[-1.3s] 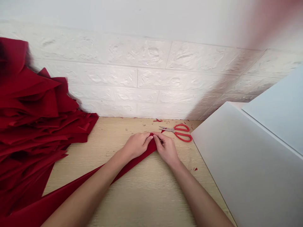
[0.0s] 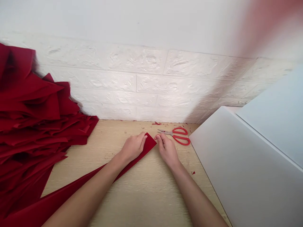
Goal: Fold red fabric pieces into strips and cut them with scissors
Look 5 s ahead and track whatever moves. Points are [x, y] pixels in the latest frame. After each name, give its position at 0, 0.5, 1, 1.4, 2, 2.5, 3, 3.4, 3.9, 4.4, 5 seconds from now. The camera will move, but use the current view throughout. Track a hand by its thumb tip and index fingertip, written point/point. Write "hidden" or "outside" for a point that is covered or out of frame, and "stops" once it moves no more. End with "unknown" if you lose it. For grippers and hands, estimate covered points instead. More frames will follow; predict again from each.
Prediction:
red-handled scissors: [177, 135] [177, 135] [177, 135] [171, 133] [168, 137] [174, 137] [162, 150] [151, 151] stops
narrow folded red fabric strip: [84, 178] [85, 180] [90, 176] [90, 177] [78, 184] [78, 184] [70, 185] [68, 179] [94, 179] [93, 178] [95, 178]
left hand: [146, 137]/[144, 142] [147, 139]/[145, 143] [145, 143]/[141, 149] [145, 143]/[143, 149] [142, 140]/[141, 144] [142, 140]/[141, 145] [136, 131]/[135, 135] [138, 122]/[135, 128] [138, 121]/[130, 131] [137, 120]/[129, 130] [138, 122]/[131, 131]
right hand: [157, 135]/[154, 140] [153, 138]/[154, 148] [154, 139]/[154, 147] [173, 134]/[168, 128] [164, 142]/[168, 140] [165, 134]/[172, 135] [157, 150]/[157, 152] [144, 157]/[145, 151] [144, 147]/[145, 150] [142, 148]/[144, 151] [145, 147]/[144, 152]

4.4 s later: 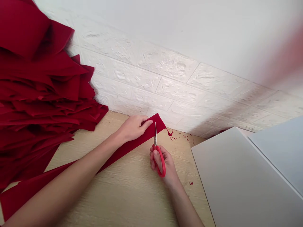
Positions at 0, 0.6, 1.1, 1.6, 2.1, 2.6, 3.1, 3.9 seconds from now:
red-handled scissors: [157, 152] [158, 153] [159, 156] [157, 155] [156, 155] [158, 155] [161, 155] [166, 151]
narrow folded red fabric strip: [102, 166] [104, 167] [104, 166] [105, 166] [105, 167] [105, 169] [104, 172] [104, 173]
left hand: [152, 121]/[142, 128] [153, 122]/[144, 130] [154, 124]/[144, 131] [152, 123]/[144, 130] [153, 125]/[144, 132] [155, 129]/[148, 136] [157, 134]/[148, 138] [158, 135]/[148, 140]
right hand: [153, 148]/[151, 152] [156, 148]/[151, 153] [158, 149]/[152, 154] [155, 148]/[149, 155] [155, 148]/[149, 155] [157, 147]/[151, 155] [159, 145]/[155, 155] [167, 143]/[160, 151]

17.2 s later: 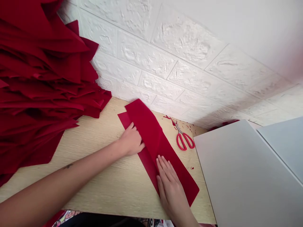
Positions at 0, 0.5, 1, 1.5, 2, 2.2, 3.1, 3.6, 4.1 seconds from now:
wide red fabric strip: [159, 148] [159, 157] [158, 158] [159, 158] [159, 157] [161, 157] [162, 169] [157, 173] [117, 158]
left hand: [148, 142]/[149, 137] [145, 136]/[143, 142] unknown
right hand: [159, 176]/[157, 157] [153, 199]/[158, 174] [152, 203]/[158, 177] [150, 199]/[158, 174] [150, 200]/[157, 174] [149, 200]/[158, 174] [192, 209]/[194, 187] [177, 189]/[180, 200] [85, 184]/[90, 187]

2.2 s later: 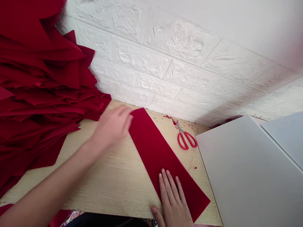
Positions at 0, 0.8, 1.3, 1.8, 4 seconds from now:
wide red fabric strip: [160, 158] [163, 170] [158, 173] [117, 159] [128, 144]
left hand: [132, 119]/[134, 113] [156, 140]/[155, 126] [157, 145]/[158, 129] [152, 153]/[171, 165] unknown
right hand: [151, 201]/[158, 175] [195, 211]/[196, 188] [179, 190]/[183, 201] [88, 185]/[93, 188] [176, 134]/[174, 131]

